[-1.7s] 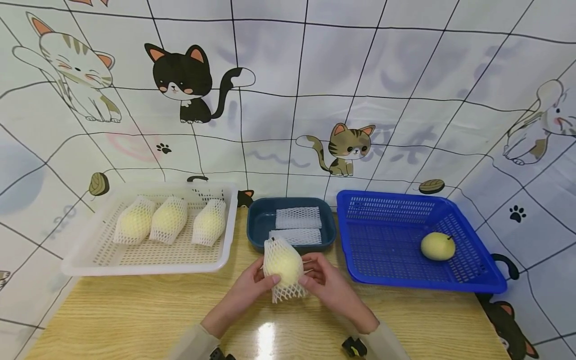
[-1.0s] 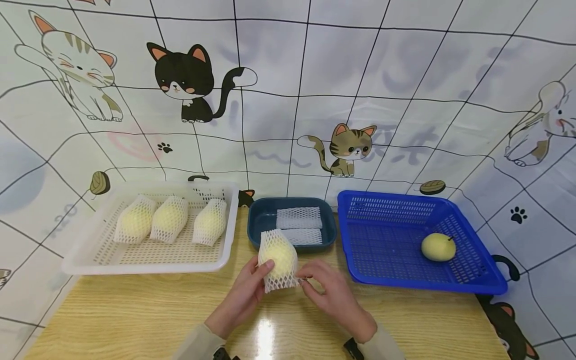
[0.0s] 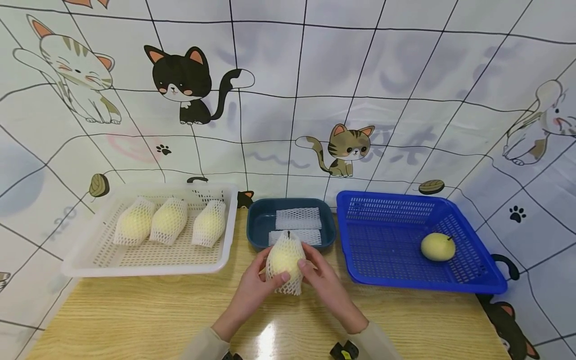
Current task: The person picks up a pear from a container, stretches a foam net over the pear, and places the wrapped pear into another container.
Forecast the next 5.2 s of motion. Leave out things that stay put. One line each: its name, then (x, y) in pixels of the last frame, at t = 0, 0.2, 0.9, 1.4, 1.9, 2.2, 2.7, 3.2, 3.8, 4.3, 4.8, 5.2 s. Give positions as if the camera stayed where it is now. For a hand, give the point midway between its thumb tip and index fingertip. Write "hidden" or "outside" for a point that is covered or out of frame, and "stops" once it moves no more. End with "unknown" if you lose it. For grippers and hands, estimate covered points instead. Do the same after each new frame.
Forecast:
yellow pear in white foam net: (286, 262) (286, 261) (284, 259) (266, 260) (233, 248) (205, 238) (170, 227) (138, 229) (141, 240) (145, 246) (145, 250) (143, 253)
left hand: (285, 259) (285, 260) (276, 249) (273, 256) (239, 244) (211, 235) (173, 227) (135, 230) (137, 246) (141, 250) (139, 243) (151, 226)
right hand: (304, 251) (303, 251) (301, 249) (297, 247) (278, 258) (245, 273) (224, 280) (225, 281) (226, 282) (225, 283) (227, 280) (253, 272)

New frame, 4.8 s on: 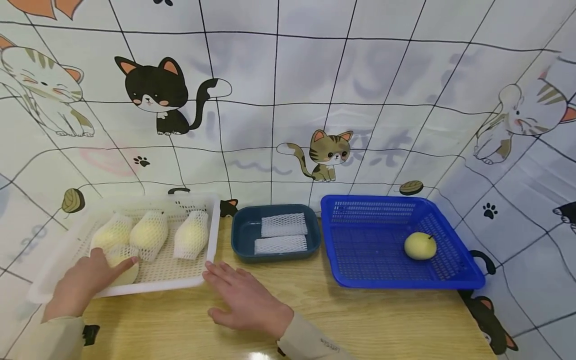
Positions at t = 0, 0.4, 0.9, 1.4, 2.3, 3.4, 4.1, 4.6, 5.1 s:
yellow pear: (419, 246) (419, 246) (419, 246) (419, 246) (419, 246) (419, 246) (416, 243) (398, 237) (388, 233)
left hand: (117, 258) (128, 240) (220, 260) (305, 288) (347, 303) stops
right hand: (210, 292) (237, 282) (297, 267) (349, 260) (411, 236) (424, 226) (422, 228) (403, 226) (397, 225)

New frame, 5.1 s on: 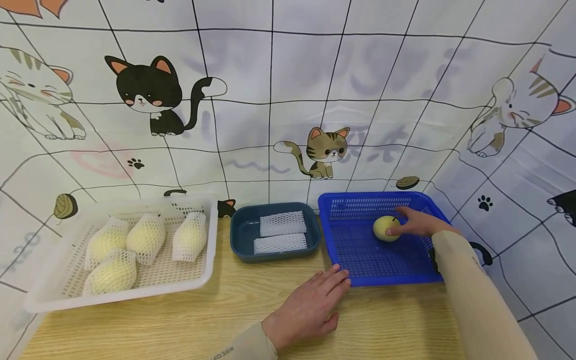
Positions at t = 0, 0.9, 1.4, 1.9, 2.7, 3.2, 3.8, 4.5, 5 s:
yellow pear: (387, 229) (387, 228) (391, 217) (389, 220) (312, 274) (281, 298) (276, 300) stops
left hand: (349, 299) (348, 300) (348, 300) (343, 294) (270, 262) (258, 266) stops
right hand: (395, 221) (384, 225) (388, 213) (388, 213) (311, 272) (279, 296) (273, 299) (285, 264) (280, 239)

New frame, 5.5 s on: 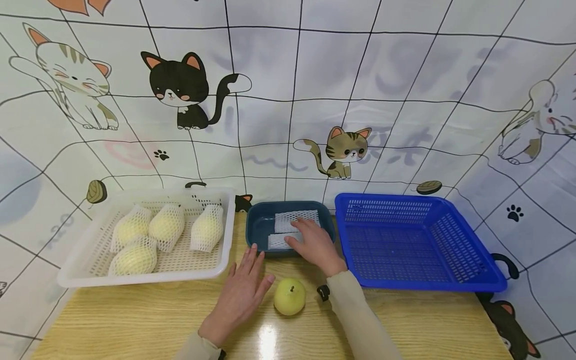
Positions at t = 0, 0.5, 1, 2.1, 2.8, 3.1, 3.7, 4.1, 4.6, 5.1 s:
white foam net: (285, 241) (286, 241) (286, 235) (292, 260) (299, 275) (308, 280) (301, 299) (299, 301) (302, 304) (300, 296)
left hand: (271, 264) (271, 265) (271, 265) (269, 254) (287, 261) (286, 263) (284, 260) (287, 259) (289, 274) (284, 269)
right hand: (292, 231) (293, 238) (298, 230) (305, 252) (300, 261) (301, 250) (301, 257) (304, 267) stops

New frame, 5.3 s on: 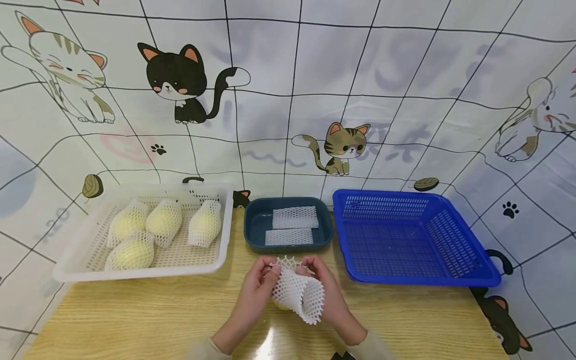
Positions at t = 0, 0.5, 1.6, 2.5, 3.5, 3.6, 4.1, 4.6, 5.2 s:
left hand: (283, 268) (281, 267) (279, 270) (278, 273) (275, 287) (275, 288) (275, 287) (273, 284) (288, 288)
right hand: (302, 269) (301, 275) (305, 271) (307, 274) (308, 284) (308, 285) (310, 286) (313, 286) (302, 293)

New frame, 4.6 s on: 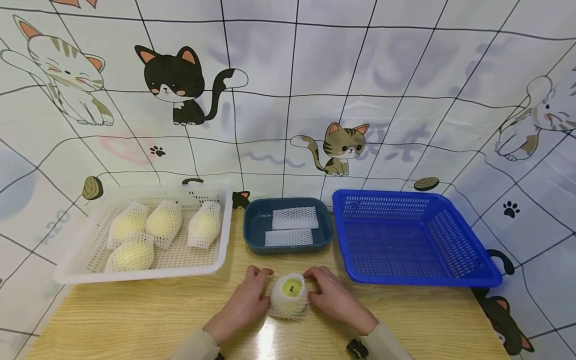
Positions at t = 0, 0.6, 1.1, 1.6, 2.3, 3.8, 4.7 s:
yellow pear: (289, 297) (289, 297) (289, 295) (289, 293) (285, 275) (279, 267) (288, 267)
white foam net: (289, 298) (289, 297) (289, 294) (289, 292) (285, 276) (279, 268) (287, 269)
left hand: (273, 285) (287, 289) (290, 295) (288, 290) (281, 271) (277, 259) (285, 261)
right hand: (312, 286) (301, 294) (296, 296) (297, 291) (304, 276) (294, 294) (305, 262)

